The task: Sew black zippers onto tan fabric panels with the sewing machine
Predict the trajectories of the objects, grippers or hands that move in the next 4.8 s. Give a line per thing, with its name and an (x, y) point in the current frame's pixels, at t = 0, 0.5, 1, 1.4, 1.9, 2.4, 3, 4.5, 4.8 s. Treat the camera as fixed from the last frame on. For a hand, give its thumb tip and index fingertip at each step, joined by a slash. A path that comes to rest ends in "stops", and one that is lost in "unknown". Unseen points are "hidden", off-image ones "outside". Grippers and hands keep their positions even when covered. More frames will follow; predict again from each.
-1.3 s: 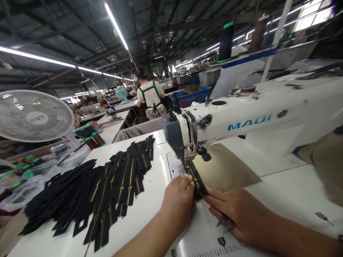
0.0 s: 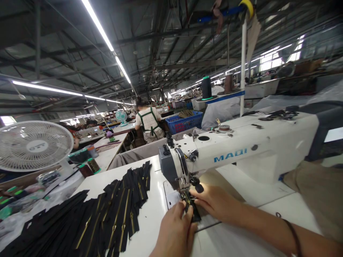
black zipper with gold teeth: (191, 207) (194, 209) (192, 205) (190, 204) (191, 204) (191, 204) (191, 204) (186, 197) (187, 197)
silver thread snips: hidden hidden hidden (210, 231) (212, 235) (211, 235) (212, 230) (196, 211) (196, 211)
left hand: (191, 226)/(194, 208) (195, 223)/(196, 209) (192, 218)/(195, 210) (186, 210)/(190, 210) (192, 220)/(196, 221) (194, 221)/(196, 219) (193, 221)/(197, 221) (187, 213)/(192, 212) (187, 213)/(191, 209)
right hand: (195, 199)/(194, 200) (193, 200)/(192, 202) (194, 189)/(196, 189) (208, 224)/(195, 216) (211, 226)/(203, 227) (213, 227)/(205, 228) (215, 224)/(207, 227) (194, 204)/(194, 210) (194, 203)/(194, 207)

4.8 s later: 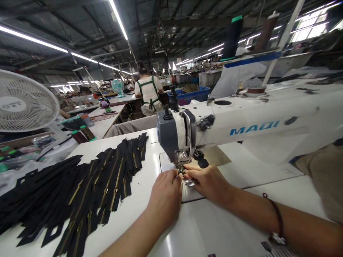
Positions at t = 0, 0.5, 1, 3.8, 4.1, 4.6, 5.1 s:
black zipper with gold teeth: (181, 170) (181, 168) (179, 168) (212, 184) (197, 184) (189, 174) (191, 173)
tan fabric panel: (212, 158) (212, 157) (211, 156) (233, 232) (234, 236) (223, 217) (218, 213)
silver thread snips: (189, 183) (189, 182) (187, 178) (312, 204) (206, 203) hidden hidden
left hand: (180, 185)/(184, 181) (178, 186)/(184, 181) (177, 187)/(183, 181) (201, 229)/(189, 186) (181, 188)/(185, 189) (176, 178)/(180, 179) (180, 180)/(181, 175)
right hand: (188, 175)/(187, 179) (187, 174)/(185, 176) (187, 172)/(183, 174) (258, 201)/(246, 195) (206, 192)/(194, 186) unknown

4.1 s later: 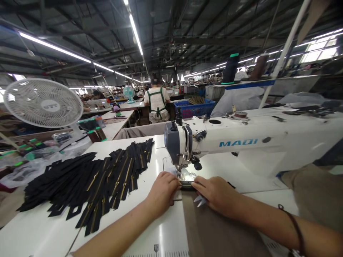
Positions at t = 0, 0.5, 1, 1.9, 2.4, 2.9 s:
black zipper with gold teeth: (194, 185) (187, 176) (190, 175) (217, 170) (212, 185) (204, 182)
tan fabric panel: (220, 228) (212, 213) (209, 210) (226, 208) (206, 172) (204, 169)
silver thread snips: (200, 201) hidden hidden (193, 182) (203, 200) (192, 199)
left hand: (180, 186)/(184, 187) (177, 177)/(180, 179) (179, 180)/(181, 177) (209, 220)/(212, 210) (177, 229)/(182, 214) (178, 190)/(184, 186)

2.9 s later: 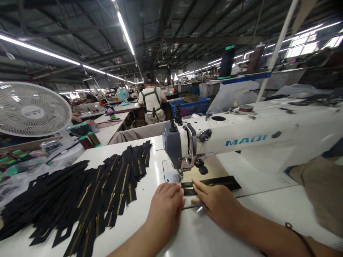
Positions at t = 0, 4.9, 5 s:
black zipper with gold teeth: (210, 186) (204, 175) (198, 175)
tan fabric panel: (208, 171) (206, 164) (208, 162)
left hand: (183, 198)/(189, 193) (188, 192)/(188, 184) (187, 191)/(187, 184)
right hand: (199, 193)/(193, 187) (219, 185)/(210, 175) (206, 182)/(202, 179)

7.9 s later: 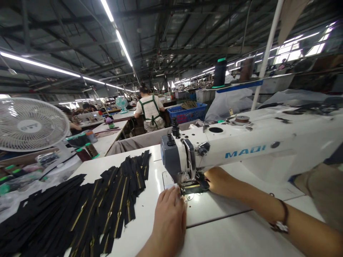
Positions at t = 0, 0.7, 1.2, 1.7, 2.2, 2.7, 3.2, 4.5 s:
black zipper with gold teeth: (195, 188) (205, 242) (197, 225) (193, 205) (190, 199) (195, 219) (198, 220) (192, 205)
tan fabric panel: (205, 175) (240, 225) (237, 217) (224, 199) (236, 194) (238, 216) (238, 212) (222, 191)
silver thread snips: hidden (199, 220) outside (212, 234) (205, 205) (215, 237) (216, 240) hidden
left hand: (183, 206)/(189, 201) (190, 212)/(191, 205) (190, 226)/(195, 217) (197, 234)/(197, 221) (189, 203)/(190, 207) (201, 256)/(205, 254) (203, 247)/(200, 225) (192, 217)/(190, 203)

